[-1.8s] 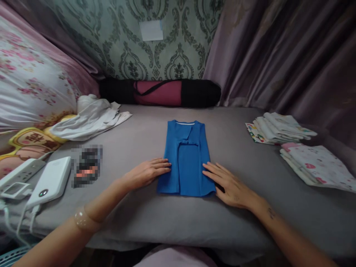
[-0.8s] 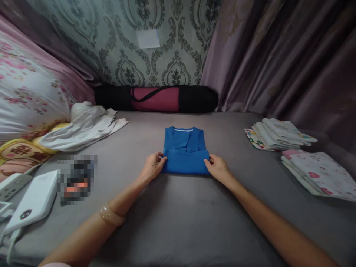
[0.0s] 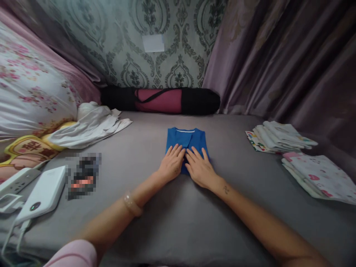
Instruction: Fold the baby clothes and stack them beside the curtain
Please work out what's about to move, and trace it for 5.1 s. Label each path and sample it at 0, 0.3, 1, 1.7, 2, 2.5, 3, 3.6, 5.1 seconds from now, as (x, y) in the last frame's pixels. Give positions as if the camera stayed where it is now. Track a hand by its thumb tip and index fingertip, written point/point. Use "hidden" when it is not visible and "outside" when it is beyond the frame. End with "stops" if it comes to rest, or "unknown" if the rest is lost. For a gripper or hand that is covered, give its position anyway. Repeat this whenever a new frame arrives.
left hand: (181, 160)/(184, 151) (180, 162)/(179, 151) (180, 163)/(177, 151) (182, 165)/(182, 154) (181, 165)/(177, 152) (175, 163)/(171, 152) (175, 165)/(174, 153) (180, 176)/(180, 159) (166, 162)/(176, 157)
right hand: (187, 165)/(184, 154) (182, 174)/(180, 160) (203, 155)/(205, 156) (183, 164)/(183, 152) (189, 165)/(191, 151) (197, 159)/(197, 146) (182, 160)/(178, 149) (192, 168)/(189, 155) (206, 165)/(199, 161)

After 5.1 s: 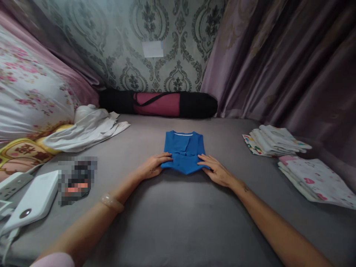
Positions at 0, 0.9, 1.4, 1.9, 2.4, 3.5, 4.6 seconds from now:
blue baby shirt: (184, 154) (186, 167) (185, 159) stops
left hand: (163, 166)/(174, 161) (163, 169)/(166, 170) (168, 150)/(168, 154) (165, 151)/(163, 151) (182, 159)/(180, 147) (171, 157)/(168, 149) (158, 154)/(161, 151)
right hand: (204, 169)/(196, 165) (210, 172)/(205, 173) (202, 149)/(202, 152) (205, 152)/(206, 155) (175, 153)/(174, 145) (202, 156)/(202, 149) (167, 157)/(168, 149)

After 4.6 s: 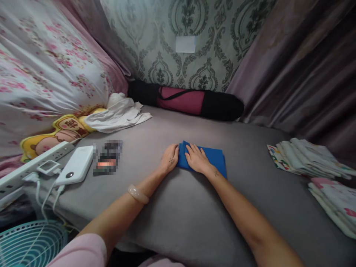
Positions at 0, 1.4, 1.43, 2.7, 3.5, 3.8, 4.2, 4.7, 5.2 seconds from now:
blue baby shirt: (203, 159) (202, 160) (202, 160) (206, 151) (201, 150) stops
left hand: (178, 148)/(180, 146) (186, 148)/(183, 145) (186, 147)/(183, 145) (184, 153)/(188, 153) (180, 154)/(187, 154) (179, 153)/(186, 152) (176, 150)/(181, 147) (174, 150)/(179, 146) (191, 161)/(193, 152)
right hand: (186, 153)/(187, 146) (219, 155)/(221, 159) (219, 155)/(221, 159) (225, 153)/(225, 158) (204, 147)/(206, 142) (191, 142)/(194, 136) (190, 142)/(193, 137) (181, 142)/(183, 137) (204, 154)/(205, 146)

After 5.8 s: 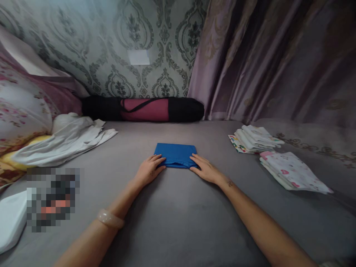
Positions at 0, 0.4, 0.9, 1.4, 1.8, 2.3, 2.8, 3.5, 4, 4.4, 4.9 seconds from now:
blue baby shirt: (176, 155) (176, 154) (176, 153) (181, 153) (184, 157) (186, 161) (186, 171) (202, 170) (253, 174) (302, 154) (288, 160)
left hand: (165, 167)/(165, 159) (167, 166)/(168, 160) (173, 162)/(175, 152) (168, 153)/(175, 148) (176, 150)/(182, 144) (179, 151)/(183, 144) (176, 160)/(183, 151) (199, 163)/(196, 162) (212, 176)/(207, 177) stops
right hand: (191, 168)/(190, 157) (193, 163)/(190, 159) (192, 158)/(189, 156) (188, 162)/(186, 163) (209, 136)/(208, 141) (193, 157)/(192, 162) (194, 164)/(194, 159) (209, 162)/(203, 164) (262, 173)/(258, 170) (313, 176)/(301, 155) (298, 161)/(293, 153)

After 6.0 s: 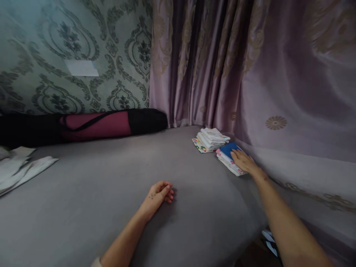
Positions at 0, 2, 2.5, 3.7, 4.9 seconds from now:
white baby shirt: (19, 168) outside outside hidden (120, 182)
left hand: (173, 185)/(172, 187) outside outside unknown

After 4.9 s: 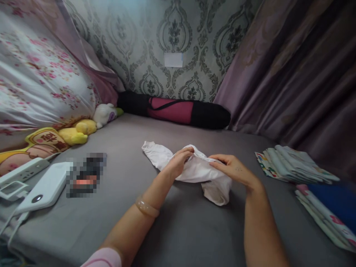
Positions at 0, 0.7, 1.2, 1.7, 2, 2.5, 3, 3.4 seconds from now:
white baby shirt: (192, 170) (193, 170) (194, 171) (194, 166) (195, 166) (196, 166) (209, 167) (204, 179)
left hand: (194, 155)/(195, 152) (197, 153)/(192, 153) (192, 161)/(194, 161) (190, 158)/(188, 157) (190, 157)/(191, 152) (180, 164)/(178, 152) (179, 157)/(181, 151) (177, 163)/(178, 162)
right hand: (210, 163)/(205, 162) (207, 160)/(205, 153) (202, 158)/(198, 155) (210, 153)/(208, 153) (213, 153)/(211, 153) (214, 154)/(212, 154) (237, 153)/(235, 151) (222, 166)/(220, 166)

